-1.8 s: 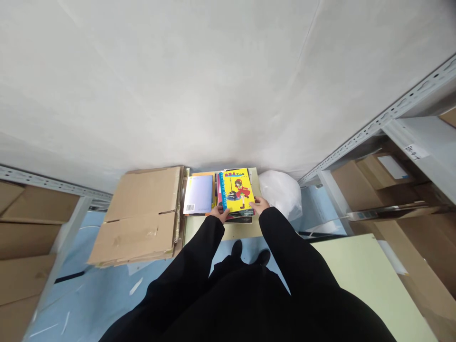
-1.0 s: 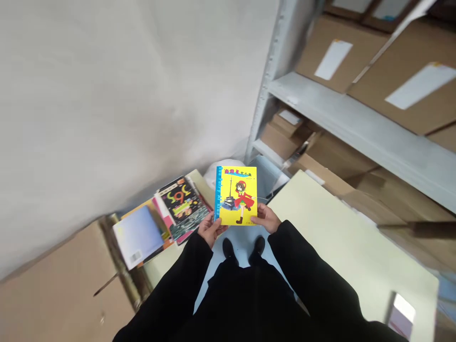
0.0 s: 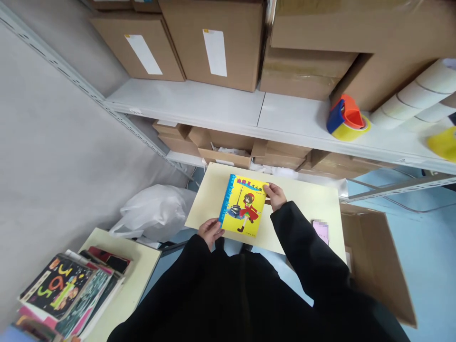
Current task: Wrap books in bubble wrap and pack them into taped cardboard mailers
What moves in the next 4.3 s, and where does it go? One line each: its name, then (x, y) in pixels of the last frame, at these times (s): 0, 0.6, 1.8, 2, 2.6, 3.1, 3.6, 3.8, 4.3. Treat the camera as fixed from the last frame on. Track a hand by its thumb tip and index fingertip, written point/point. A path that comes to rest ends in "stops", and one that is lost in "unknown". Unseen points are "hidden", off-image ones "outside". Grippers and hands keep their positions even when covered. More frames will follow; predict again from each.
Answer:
yellow children's book with blue spine: (243, 206) (234, 208) (245, 214) (248, 213) (233, 202) (236, 207) (235, 211) (236, 212) (236, 204)
left hand: (221, 224)/(220, 219) (212, 218)/(214, 214) (218, 226)/(222, 221) (223, 228)/(226, 221) (209, 224)/(211, 219) (213, 218)/(212, 217) (212, 220)/(215, 220) (215, 222)/(218, 228) (208, 220)/(215, 212)
right hand: (264, 185)/(263, 186) (254, 197)/(256, 194) (263, 188)/(257, 183) (267, 190)/(260, 184) (263, 192)/(267, 187) (263, 193)/(266, 191) (263, 188)/(260, 179) (258, 189)/(254, 179) (250, 180)/(254, 179)

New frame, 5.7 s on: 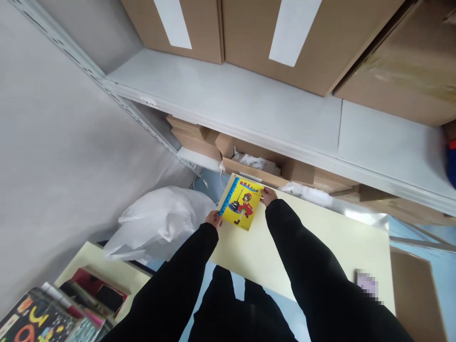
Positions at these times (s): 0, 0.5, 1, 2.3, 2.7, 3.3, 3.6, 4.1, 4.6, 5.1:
orange and blue tape dispenser: (452, 156) (452, 156) (452, 156) (452, 156) (452, 156) (447, 160) (438, 154) (445, 227) (326, 253) (326, 253)
left hand: (224, 215)/(221, 214) (220, 212)/(219, 209) (219, 213)/(219, 209) (213, 272)/(212, 258) (210, 318)/(204, 299) (231, 268)/(230, 255) (249, 270)/(248, 256) (238, 259)/(237, 244) (236, 263)/(235, 249) (237, 268)/(235, 253)

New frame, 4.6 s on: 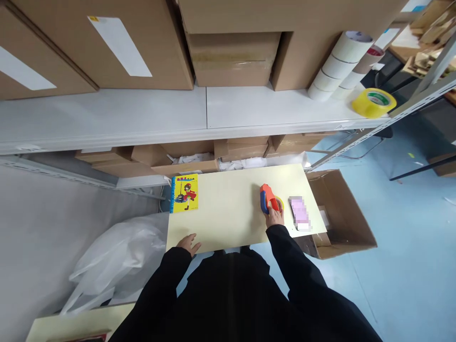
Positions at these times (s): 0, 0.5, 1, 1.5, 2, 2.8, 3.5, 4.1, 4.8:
translucent bubble wrap sheet: hidden hidden hidden hidden hidden (46, 303) (125, 248) (222, 218) (225, 221)
left hand: (198, 244)/(196, 235) (198, 247)/(196, 237) (195, 256)/(189, 249) (152, 305)/(144, 302) (71, 305)/(68, 310) (26, 338)/(26, 339) (85, 266)/(99, 256) (187, 226)/(188, 229) (200, 228)/(198, 230)
right hand: (266, 214)/(268, 206) (265, 217)/(268, 203) (254, 214)/(250, 207) (200, 247)/(196, 240) (124, 274)/(116, 267) (88, 283)/(89, 286) (172, 250)/(165, 252) (261, 235)/(252, 234) (256, 233)/(249, 232)

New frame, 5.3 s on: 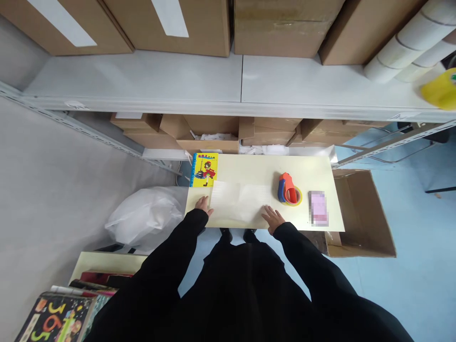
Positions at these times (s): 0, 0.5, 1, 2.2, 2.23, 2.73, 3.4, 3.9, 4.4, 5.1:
left hand: (214, 211)/(210, 200) (215, 221)/(219, 205) (218, 221)/(219, 205) (222, 211)/(223, 198) (222, 211)/(222, 197) (221, 216)/(224, 196) (193, 191)/(188, 188) (194, 182)/(192, 183) (189, 179)/(187, 180) (185, 189)/(185, 184)
right hand: (272, 227)/(261, 216) (265, 220)/(261, 202) (266, 214)/(262, 199) (264, 213)/(259, 200) (264, 212)/(259, 200) (266, 213)/(260, 195) (256, 204)/(253, 191) (246, 206)/(243, 194) (247, 205)/(244, 193) (238, 206)/(238, 196)

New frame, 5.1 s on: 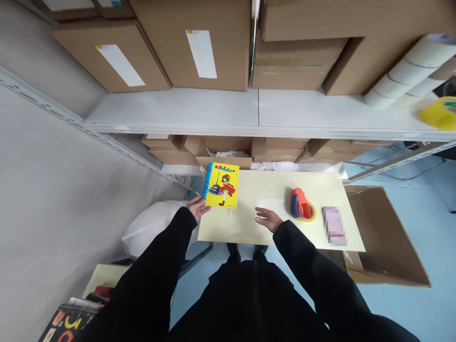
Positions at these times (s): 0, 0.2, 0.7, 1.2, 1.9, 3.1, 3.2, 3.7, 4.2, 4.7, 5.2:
yellow children's book with blue spine: (222, 185) (244, 192) (277, 201) (295, 214) (265, 215) (265, 214) (266, 214) (265, 214) (266, 214) (266, 214) (271, 208)
translucent bubble wrap sheet: (256, 218) (256, 218) (256, 218) (256, 218) (256, 218) (247, 214) (247, 214) (247, 214) (247, 214) (249, 212) (252, 212)
left hand: (205, 201)/(205, 196) (226, 209)/(226, 202) (253, 220)/(253, 211) (239, 243)/(245, 225) (230, 236)/(235, 221) (230, 236)/(235, 219) (239, 242)/(242, 223) (257, 255)/(258, 234) (256, 255)/(257, 234) unknown
right hand: (255, 219)/(254, 209) (264, 203)/(260, 197) (293, 206)/(289, 204) (309, 220)/(306, 216) (276, 217)/(275, 216) (282, 222)/(282, 220) (283, 229)/(285, 224) (277, 228)/(281, 218) unknown

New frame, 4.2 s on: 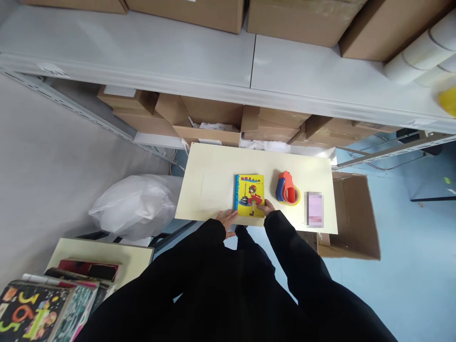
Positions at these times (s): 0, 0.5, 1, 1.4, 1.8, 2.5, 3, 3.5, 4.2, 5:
yellow children's book with blue spine: (249, 196) (250, 197) (255, 191) (238, 189) (228, 193) (228, 194) (228, 197) (224, 197) (200, 169) (199, 159)
translucent bubble wrap sheet: (229, 196) (231, 193) (233, 194) (221, 193) (221, 196) (222, 197) (224, 200) (219, 198) (189, 167) (187, 154)

